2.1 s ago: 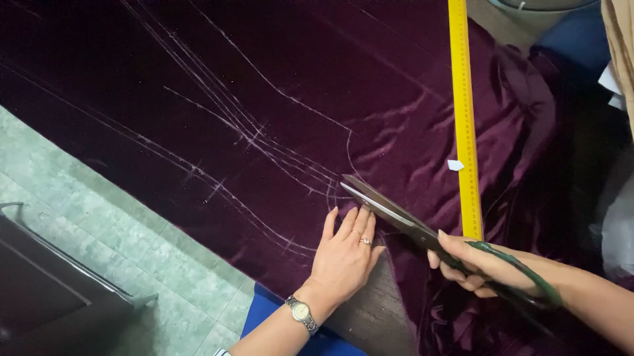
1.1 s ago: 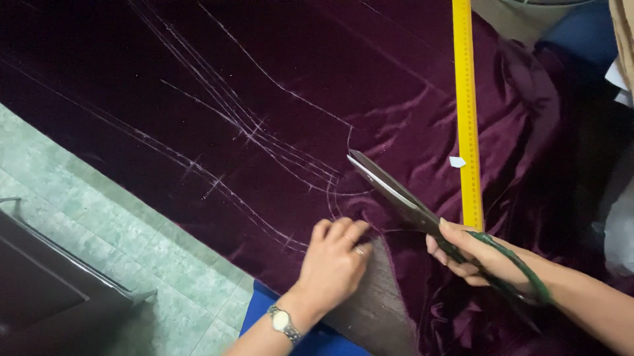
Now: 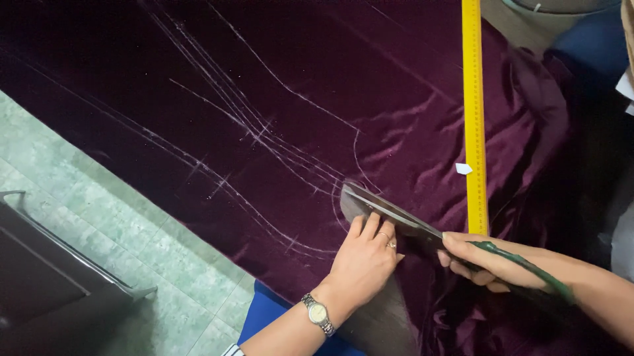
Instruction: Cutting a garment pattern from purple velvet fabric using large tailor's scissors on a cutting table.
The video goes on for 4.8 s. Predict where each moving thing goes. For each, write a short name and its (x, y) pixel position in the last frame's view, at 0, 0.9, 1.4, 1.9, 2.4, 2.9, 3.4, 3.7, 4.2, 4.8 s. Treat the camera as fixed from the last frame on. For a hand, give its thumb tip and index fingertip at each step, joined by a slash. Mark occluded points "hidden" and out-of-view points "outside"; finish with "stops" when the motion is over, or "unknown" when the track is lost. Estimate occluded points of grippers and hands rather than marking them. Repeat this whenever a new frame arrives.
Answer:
large green-handled tailor's scissors: (448, 244) (443, 235) (442, 235) (443, 234) (443, 235) (443, 234) (438, 228) (436, 222) stops
left hand: (403, 258)/(392, 233) (334, 221)/(338, 193) (328, 217)/(329, 190) (327, 217)/(328, 190) (330, 220)/(332, 194) (338, 222)/(341, 193) stops
right hand: (442, 237)/(442, 269) (439, 231)/(433, 264) (443, 232)/(434, 263) (441, 229)/(433, 264) (441, 231)/(433, 263) (439, 230)/(436, 265) (436, 232)/(435, 257) (429, 232)/(441, 244) (426, 232)/(447, 242) (424, 233)/(447, 244)

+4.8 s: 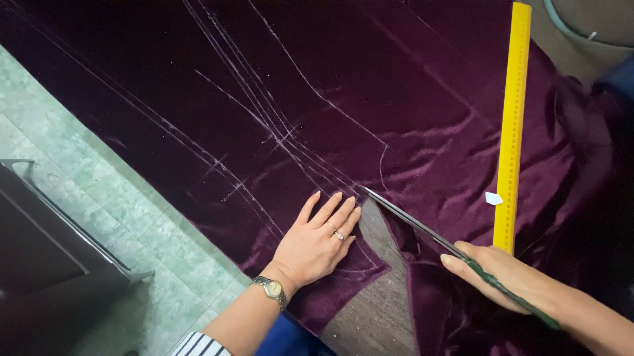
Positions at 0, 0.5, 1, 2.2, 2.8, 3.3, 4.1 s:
large green-handled tailor's scissors: (457, 252) (466, 254) (465, 250) (440, 242) (437, 241) (421, 229) (423, 224)
left hand: (356, 238)/(361, 210) (354, 239)/(358, 206) (329, 230)/(341, 200) (332, 224)/(346, 198) (330, 223)/(344, 198) (330, 224)/(344, 197) (319, 217)/(333, 186)
right hand: (444, 261)/(467, 276) (456, 265)/(480, 283) (458, 260)/(477, 278) (428, 252)/(447, 265) (424, 250)/(448, 265) (409, 238)/(430, 250) (411, 234)/(439, 244)

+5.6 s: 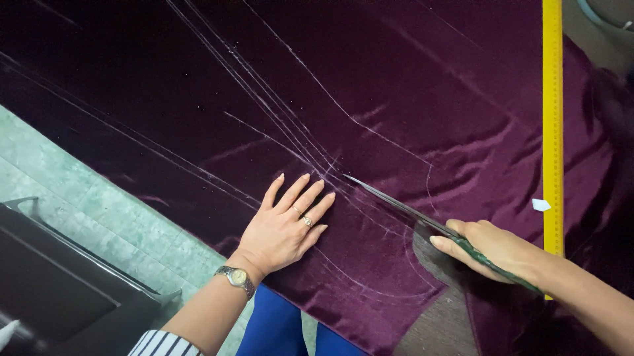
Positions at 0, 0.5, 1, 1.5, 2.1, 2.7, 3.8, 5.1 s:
large green-handled tailor's scissors: (446, 231) (440, 232) (429, 234) (418, 235) (407, 235) (393, 226) (376, 209) (347, 177)
left hand: (325, 227)/(335, 195) (323, 226)/(333, 194) (322, 226)/(332, 194) (321, 225)/(329, 192) (320, 221)/(327, 189) (316, 221)/(324, 188) (244, 145)/(230, 86) (240, 144)/(223, 82)
right hand: (435, 242)/(462, 253) (427, 240)/(445, 254) (414, 243)/(436, 256) (404, 244)/(423, 257) (392, 240)/(417, 254) (376, 229)/(396, 248) (361, 216)/(383, 232) (333, 187)/(353, 201)

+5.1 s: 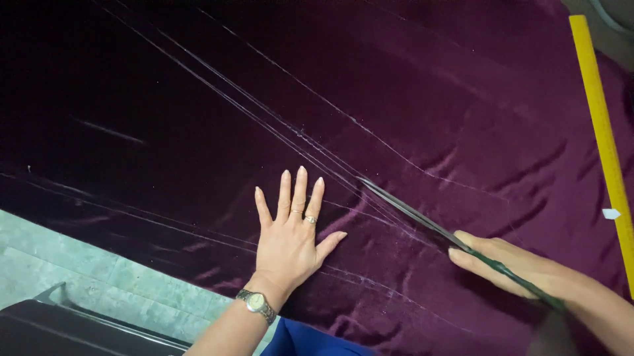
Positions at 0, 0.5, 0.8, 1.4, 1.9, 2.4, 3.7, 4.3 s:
large green-handled tailor's scissors: (459, 243) (439, 231) (441, 230) (421, 215) (420, 216) (393, 197) (370, 180) (347, 159)
left hand: (346, 233)/(321, 179) (345, 230)/(319, 175) (345, 226)/(319, 172) (266, 167)/(236, 111) (266, 169)/(234, 111) (263, 170)/(231, 113) (261, 167)/(227, 109) (261, 167)/(227, 107)
right hand: (448, 256)/(473, 267) (427, 240)/(446, 253) (426, 238)/(452, 249) (408, 222)/(424, 238) (407, 227)/(428, 243) (379, 205)/(406, 216) (354, 188)/(383, 200) (329, 166)/(355, 182)

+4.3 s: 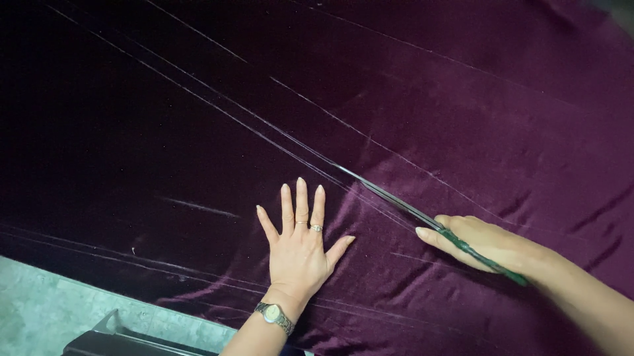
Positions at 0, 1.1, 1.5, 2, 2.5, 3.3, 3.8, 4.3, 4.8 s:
large green-handled tailor's scissors: (436, 225) (412, 209) (411, 207) (400, 198) (389, 194) (363, 178) (360, 176) (334, 159) (318, 147)
left hand: (353, 238)/(320, 187) (253, 177)/(214, 126) (254, 175)/(214, 125) (253, 176)/(214, 124) (253, 175)/(212, 124) (253, 175)/(212, 124) (252, 174)/(212, 123) (252, 174)/(209, 123) (249, 173)/(204, 121)
right hand: (420, 234)/(446, 247) (397, 218)/(422, 232) (398, 219)/(427, 230) (388, 207)/(397, 218) (374, 202)/(399, 216) (348, 187)/(371, 199) (344, 185)/(375, 199) (320, 169)/(346, 179) (305, 159)/(324, 177)

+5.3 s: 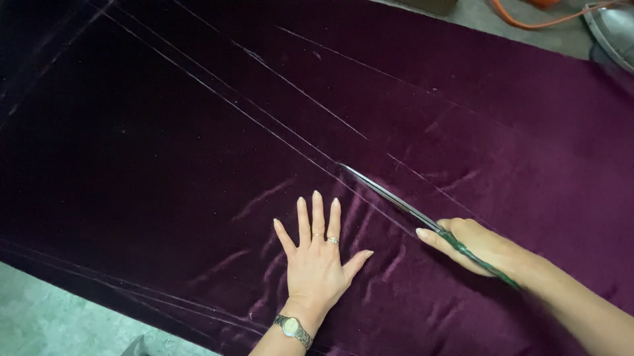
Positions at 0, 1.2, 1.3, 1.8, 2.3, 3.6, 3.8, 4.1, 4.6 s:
large green-handled tailor's scissors: (436, 227) (407, 205) (406, 202) (376, 182) (374, 182) (326, 146) (328, 149) (315, 139) (294, 126)
left hand: (371, 251)/(335, 200) (229, 141)/(192, 95) (229, 142)/(192, 95) (229, 141)/(193, 95) (229, 142)/(192, 94) (229, 139)/(192, 93) (228, 140)/(191, 94) (224, 142)/(186, 95) (136, 69)/(101, 26)
right hand: (418, 232)/(449, 251) (391, 214)/(421, 222) (391, 213)/(420, 224) (359, 193)/(389, 207) (358, 192)/(398, 211) (308, 152)/(342, 163) (313, 159)/(345, 168) (304, 149)/(327, 159) (280, 132)/(304, 147)

